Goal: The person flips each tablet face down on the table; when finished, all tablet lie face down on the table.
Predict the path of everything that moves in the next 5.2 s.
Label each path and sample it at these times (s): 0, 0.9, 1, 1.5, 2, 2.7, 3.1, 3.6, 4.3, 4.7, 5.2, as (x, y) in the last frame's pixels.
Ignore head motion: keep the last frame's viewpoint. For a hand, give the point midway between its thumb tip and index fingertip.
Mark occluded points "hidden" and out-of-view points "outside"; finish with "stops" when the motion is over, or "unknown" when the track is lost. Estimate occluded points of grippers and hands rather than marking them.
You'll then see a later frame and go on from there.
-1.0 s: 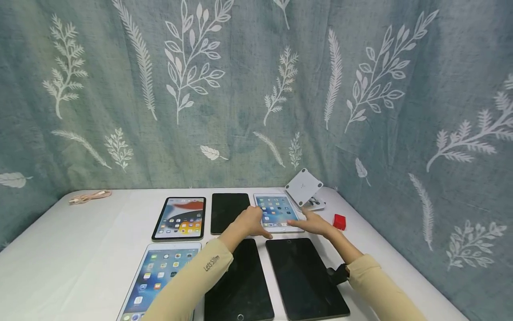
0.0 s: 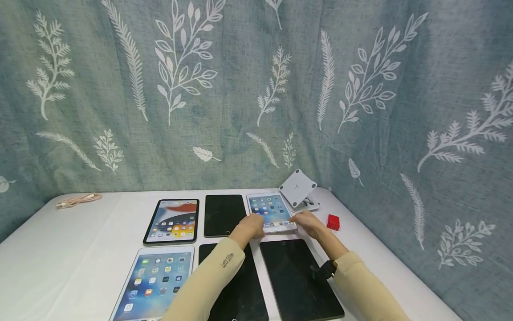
small gold tablet with white bezel: (271, 212) (274, 201) (272, 201) (262, 206) (259, 208) (269, 213) (271, 217) stops
left hand: (268, 231) (284, 225) (285, 218) (269, 199) (262, 207) (271, 227) (270, 231) (253, 223) (220, 236) (214, 235) (214, 233)

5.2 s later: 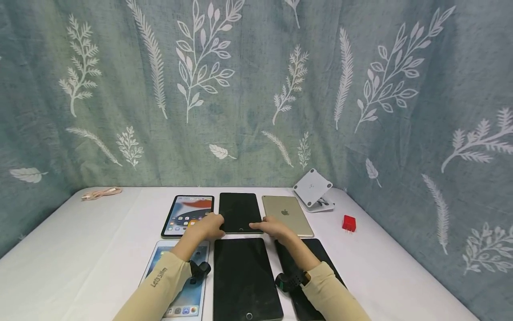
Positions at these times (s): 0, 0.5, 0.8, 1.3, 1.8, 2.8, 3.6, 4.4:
small space-gray tablet with black bezel: (240, 212) (238, 204) (238, 201) (234, 201) (224, 203) (231, 208) (240, 214) (240, 215)
left hand: (229, 229) (233, 225) (241, 217) (243, 198) (231, 199) (228, 217) (234, 228) (202, 217)
right hand: (263, 221) (262, 207) (258, 200) (246, 205) (238, 224) (248, 229) (257, 237) (244, 223)

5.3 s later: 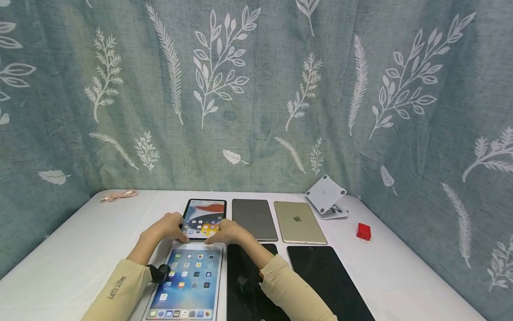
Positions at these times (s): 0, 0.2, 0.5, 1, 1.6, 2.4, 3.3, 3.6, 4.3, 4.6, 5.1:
small dark gray thin-bezel tablet: (203, 219) (203, 219) (203, 219) (202, 207) (204, 207) (193, 203) (190, 207) (197, 211) (201, 217) stops
left hand: (194, 231) (195, 232) (196, 232) (200, 234) (209, 224) (195, 199) (188, 214) (193, 221) (190, 232) (192, 233) (188, 255)
right hand: (219, 236) (218, 233) (222, 218) (225, 197) (216, 194) (200, 219) (211, 232) (220, 232) (224, 234) (224, 226) (226, 255)

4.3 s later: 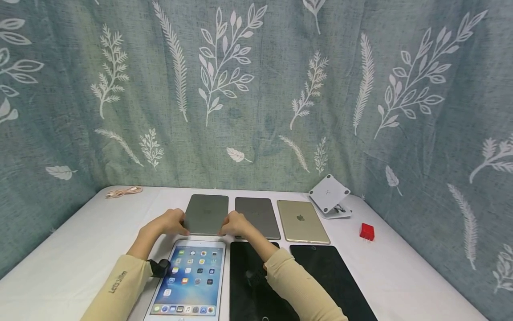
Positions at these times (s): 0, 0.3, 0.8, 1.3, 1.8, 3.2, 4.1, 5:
large gold tablet with white bezel: (190, 279) (190, 279) (190, 279) (189, 279) (189, 277) (201, 267) (179, 267) (176, 271)
left hand: (194, 229) (195, 230) (192, 252) (188, 260) (188, 259) (211, 246) (191, 214) (181, 226)
right hand: (227, 232) (227, 224) (229, 253) (230, 260) (225, 250) (220, 219) (199, 252) (204, 254)

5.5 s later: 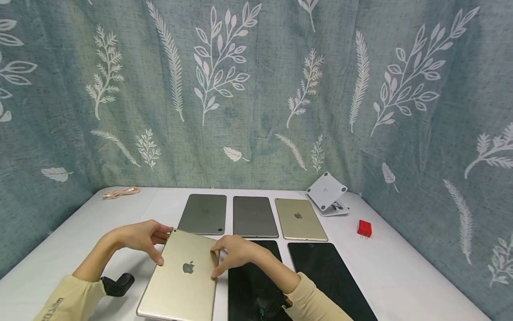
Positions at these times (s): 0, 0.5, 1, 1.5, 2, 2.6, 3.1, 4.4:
large space-gray tablet with black bezel: (260, 280) (260, 280) (260, 280) (260, 280) (259, 279) (259, 278) (258, 272) (237, 265)
left hand: (181, 243) (179, 260) (211, 247) (244, 258) (239, 264) (238, 265) (245, 255) (241, 215)
right hand: (219, 259) (222, 262) (238, 243) (274, 241) (278, 247) (280, 243) (279, 226) (245, 231)

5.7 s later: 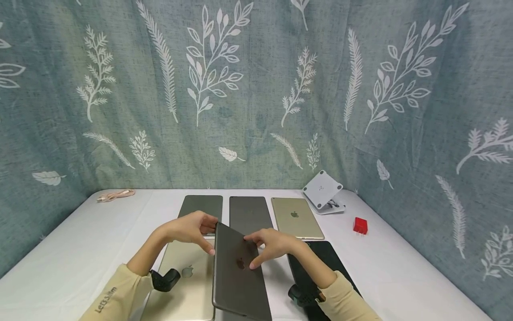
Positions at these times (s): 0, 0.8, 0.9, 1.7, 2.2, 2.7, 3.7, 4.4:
large space-gray tablet with black bezel: (239, 273) (256, 278) stops
large black tablet: (325, 281) (325, 281) (325, 281) (325, 281) (325, 281) (325, 281) (326, 280) (328, 270)
left hand: (226, 234) (238, 251) (238, 251) (244, 257) (281, 249) (300, 261) stops
right hand: (253, 248) (270, 251) (270, 251) (272, 251) (298, 239) (323, 246) (333, 244) (337, 222)

